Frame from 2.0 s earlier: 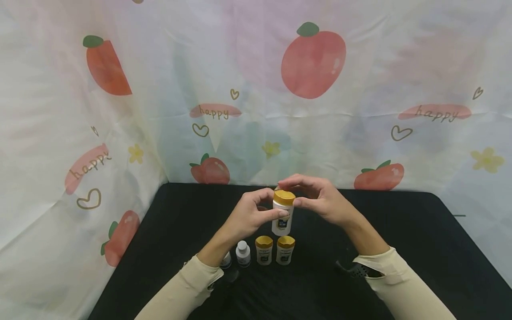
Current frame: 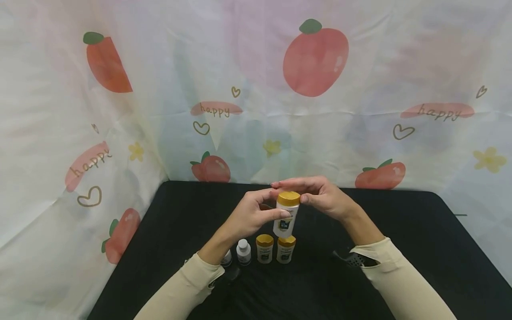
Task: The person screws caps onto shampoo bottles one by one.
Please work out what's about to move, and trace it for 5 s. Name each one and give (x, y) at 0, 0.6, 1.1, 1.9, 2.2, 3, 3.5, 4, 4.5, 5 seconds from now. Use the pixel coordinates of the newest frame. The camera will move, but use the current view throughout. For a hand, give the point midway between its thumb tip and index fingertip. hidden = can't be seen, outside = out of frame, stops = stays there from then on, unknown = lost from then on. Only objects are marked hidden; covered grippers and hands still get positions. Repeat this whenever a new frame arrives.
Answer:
white bottle with dark label: (286, 220) (282, 215) (285, 217) (282, 214) (282, 213) (280, 211) stops
gold bottle cap: (289, 197) (285, 194) (287, 195) (284, 191) stops
left hand: (297, 207) (294, 207) (296, 206) (294, 204) (295, 202) (294, 200) stops

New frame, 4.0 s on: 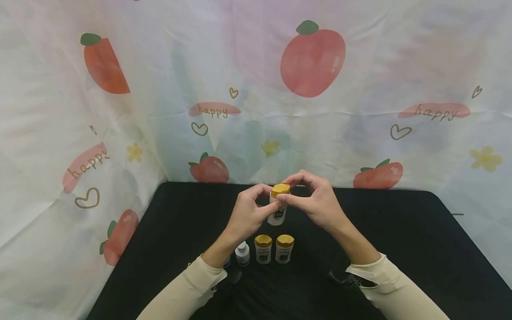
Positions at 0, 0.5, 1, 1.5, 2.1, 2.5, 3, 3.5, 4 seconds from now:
white bottle with dark label: (278, 210) (277, 209) (277, 209) (280, 208) (292, 214) (301, 219) (310, 233) (308, 244) (307, 250)
gold bottle cap: (281, 190) (281, 190) (280, 189) (283, 189) (296, 195) (305, 203) (311, 215) (310, 227) (309, 234)
left hand: (291, 199) (291, 199) (290, 198) (293, 196) (304, 203) (313, 210) (317, 221) (316, 232) (315, 239)
right hand: (290, 192) (289, 191) (289, 191) (293, 193) (305, 197) (314, 204) (320, 215) (319, 227) (318, 235)

